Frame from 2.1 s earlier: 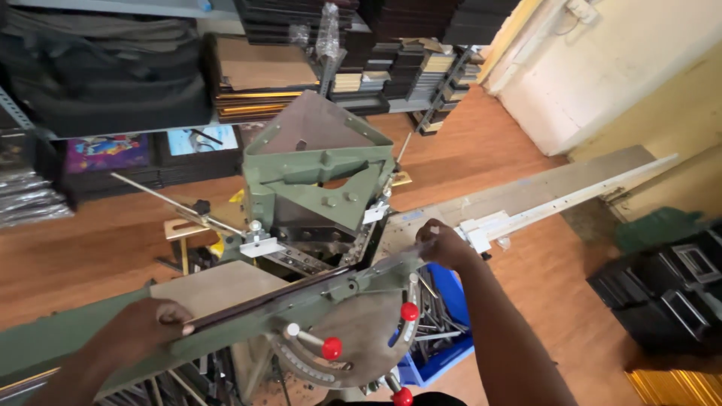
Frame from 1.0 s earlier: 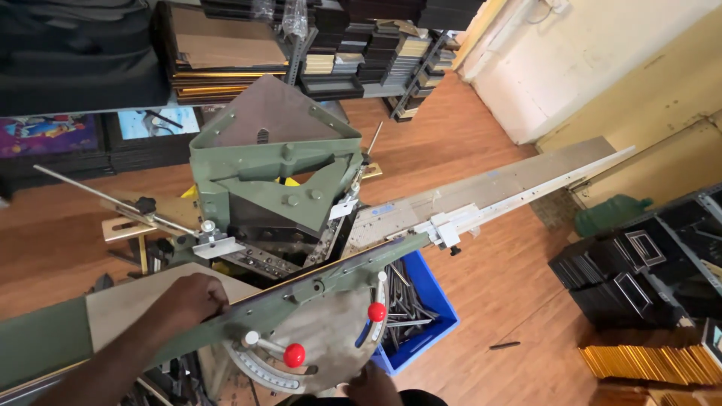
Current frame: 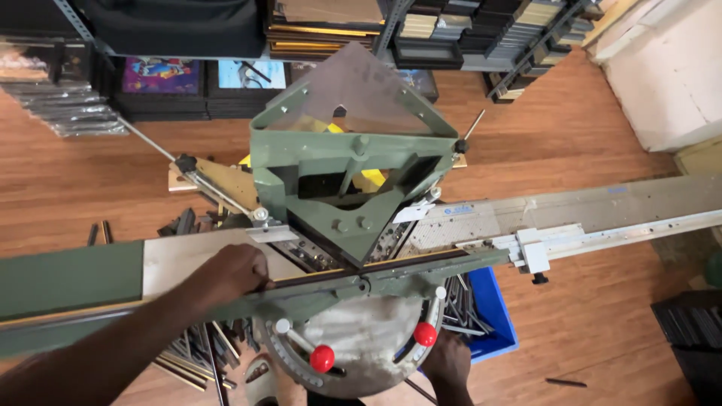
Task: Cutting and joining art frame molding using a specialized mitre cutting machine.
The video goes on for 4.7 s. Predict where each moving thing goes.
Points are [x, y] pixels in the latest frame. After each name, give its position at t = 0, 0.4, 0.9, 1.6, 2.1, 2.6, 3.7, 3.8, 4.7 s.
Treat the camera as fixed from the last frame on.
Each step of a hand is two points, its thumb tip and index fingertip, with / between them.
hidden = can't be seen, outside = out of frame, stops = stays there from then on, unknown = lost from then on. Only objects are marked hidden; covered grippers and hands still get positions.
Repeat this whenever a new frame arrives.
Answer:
long black and gold molding strip: [231, 289] [234, 290] [234, 290] [232, 293] [234, 294] [202, 294] [258, 290] [268, 289] [238, 296]
short mitred molding piece: hidden hidden hidden hidden hidden [425, 254] [524, 378] [518, 378] hidden
blade advance lever with red knob: [444, 360] [449, 355] [449, 354] [453, 340] [444, 363] hidden outside outside hidden
green V-shaped cutter head: [352, 223] [362, 210] [350, 224] [353, 224] [345, 224] hidden [345, 186] [345, 186] hidden
left hand: [262, 278]/[257, 283] [264, 279]/[260, 281] [262, 281]/[257, 283] [265, 272]/[259, 280] [256, 286]/[253, 286] [270, 282]/[262, 277] [304, 281]/[311, 278] [312, 283]/[325, 279] [248, 292]/[247, 291]
right hand: [422, 344]/[435, 339] [424, 339]/[434, 337] [426, 343]/[436, 337] [426, 324]/[437, 318] [422, 340]/[435, 335] unknown

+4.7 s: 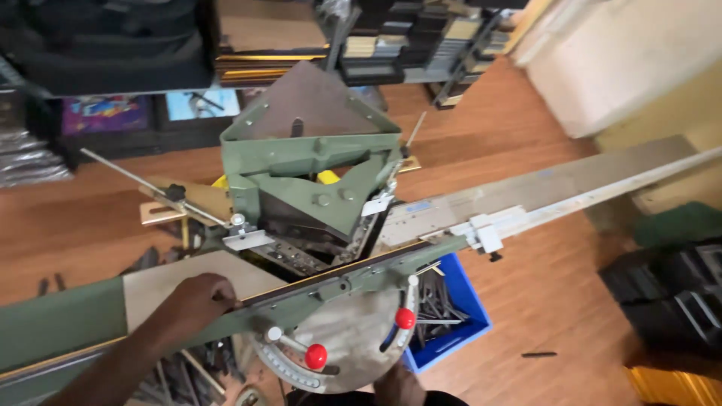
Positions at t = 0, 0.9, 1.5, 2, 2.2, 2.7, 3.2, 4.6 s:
long black and gold molding strip: [220, 311] [206, 315] [208, 313] [207, 315] [207, 313] [216, 310] [196, 321] [175, 328]
blade advance lever with red knob: hidden [423, 347] [428, 330] [425, 336] [423, 346] [428, 324] [426, 352] [403, 385]
green V-shaped cutter head: hidden [320, 235] [329, 223] [320, 238] [323, 227] [324, 234] [320, 231] [315, 196]

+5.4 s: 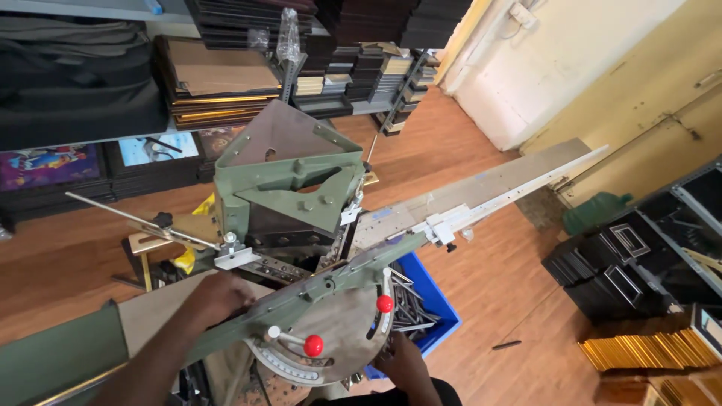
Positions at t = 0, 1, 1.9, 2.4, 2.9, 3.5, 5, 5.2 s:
long black and gold molding strip: [226, 315] [238, 313] [230, 316] [212, 326] [207, 331] [207, 330] [164, 341] [159, 346]
blade advance lever with red knob: [394, 365] [399, 367] [401, 364] [412, 331] [409, 331] [412, 324] [380, 381] [388, 388]
green V-shaped cutter head: [296, 204] [296, 204] [310, 203] [307, 225] [305, 238] [308, 240] [305, 205] [307, 200]
left hand: [241, 303]/[245, 301] [246, 307]/[254, 303] [218, 320]/[218, 320] [208, 327]/[207, 327] [212, 324]/[208, 323] [209, 327]/[208, 327] [227, 309]/[213, 316] [227, 305]/[211, 316]
right hand: [373, 358]/[385, 342] [386, 354]/[391, 337] [384, 347]/[389, 342] [390, 325]/[393, 313] [386, 326]/[391, 319] [391, 321]/[397, 314] [357, 385]/[362, 344] [408, 309]/[407, 301]

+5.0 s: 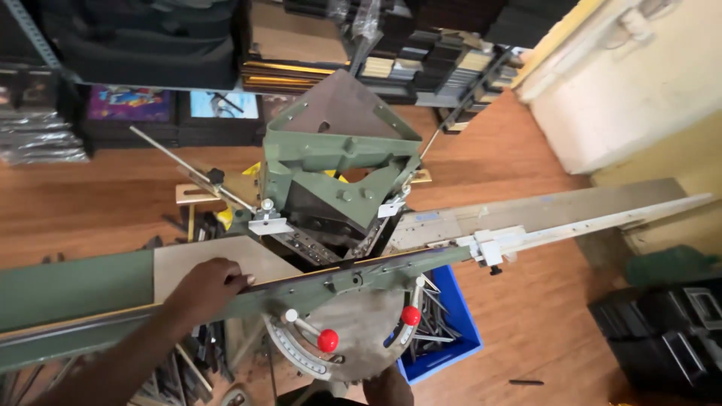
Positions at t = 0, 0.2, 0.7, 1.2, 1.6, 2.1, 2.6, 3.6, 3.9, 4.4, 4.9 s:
long black and gold molding strip: [186, 301] [181, 304] [191, 303] [242, 284] [248, 289] [244, 296] [231, 298] [227, 292] [202, 294] [176, 310] [162, 309]
short mitred molding piece: [404, 253] [404, 253] [415, 260] [488, 338] hidden hidden hidden hidden hidden hidden hidden
blade advance lever with red knob: [386, 390] [392, 400] [392, 400] [392, 400] [394, 390] [402, 380] [423, 348] [428, 328] [423, 343] [403, 385] [403, 385]
green V-shaped cutter head: [344, 195] [347, 191] [347, 191] [347, 191] [347, 191] [341, 201] [342, 226] [339, 228] [334, 223] [338, 198] [338, 198]
left hand: [249, 283]/[236, 286] [250, 279]/[234, 286] [199, 298]/[204, 293] [304, 275]/[310, 272] [237, 291]/[239, 289] [243, 293]/[243, 293] [239, 291]/[235, 294] [240, 289]/[233, 288] [240, 287]/[233, 286] [254, 280]/[238, 287] [249, 274]/[238, 281]
right hand: [361, 385]/[374, 346] [428, 322]/[430, 314] [441, 263]/[432, 251] [452, 333]/[452, 341] [382, 387]/[389, 373] [380, 358]/[390, 348] [401, 342]/[407, 337] [405, 321]/[412, 314] [403, 338]/[413, 330] [425, 321]/[431, 315] [430, 255]/[428, 250]

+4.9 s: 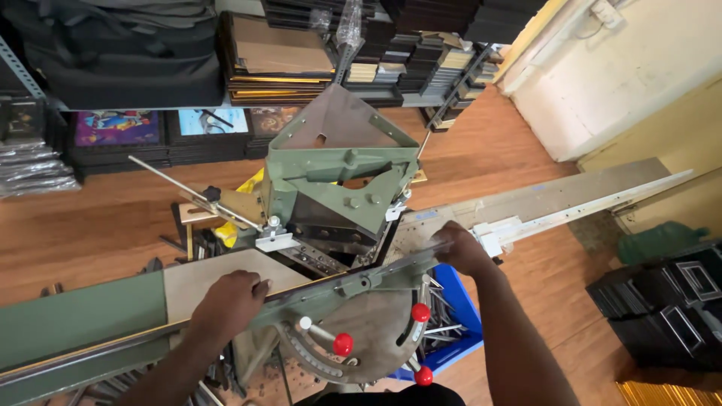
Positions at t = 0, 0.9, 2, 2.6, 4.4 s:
long black and gold molding strip: [186, 325] [248, 310] [247, 306] [238, 309] [184, 323]
blade advance lever with red knob: [423, 376] [426, 380] [429, 356] [435, 345] [402, 384]
green V-shaped cutter head: [347, 201] [347, 201] [341, 228] [349, 217] [347, 207]
left hand: [267, 284]/[256, 292] [293, 291]/[299, 285] [251, 302]/[250, 303] [251, 305]/[251, 305] [271, 289]/[256, 295]
right hand: [437, 252]/[435, 247] [417, 353]/[421, 349] [410, 343]/[417, 342] [415, 336]/[422, 335] outside/[384, 387]

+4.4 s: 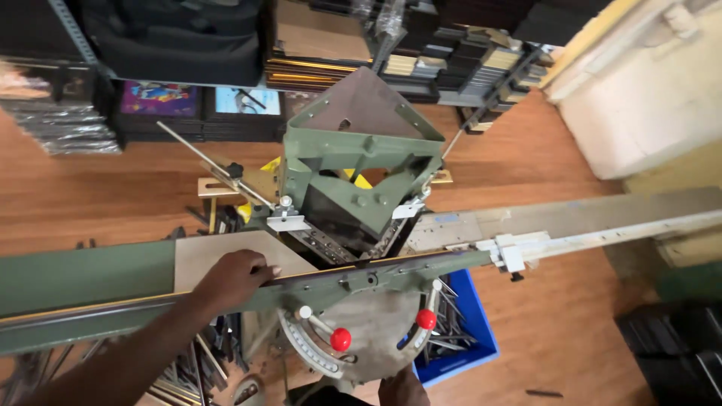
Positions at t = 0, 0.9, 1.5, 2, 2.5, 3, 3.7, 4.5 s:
long black and gold molding strip: [186, 297] [182, 299] [218, 290] [267, 281] [261, 291] [253, 285] [244, 289] [239, 285]
short mitred molding piece: [415, 256] [419, 255] [536, 330] hidden hidden hidden hidden hidden
blade advance lever with red knob: [400, 390] [411, 399] [411, 399] [411, 399] [396, 395] [433, 363] [433, 359] [433, 355]
green V-shaped cutter head: [363, 201] [363, 191] [363, 191] [363, 191] [363, 191] [363, 207] [360, 212] [355, 213]
left hand: [275, 275]/[260, 278] [277, 270]/[261, 278] [220, 287]/[225, 280] [317, 276]/[327, 272] [257, 290]/[257, 289] [258, 285]/[257, 285] [262, 283]/[255, 280] [258, 281]/[257, 279]
right hand: outside/[382, 390] [445, 262]/[436, 251] [494, 350]/[479, 356] [429, 359]/[439, 356] [380, 372]/[400, 353] [416, 346]/[422, 346] [416, 342]/[421, 341] [419, 338]/[426, 340]

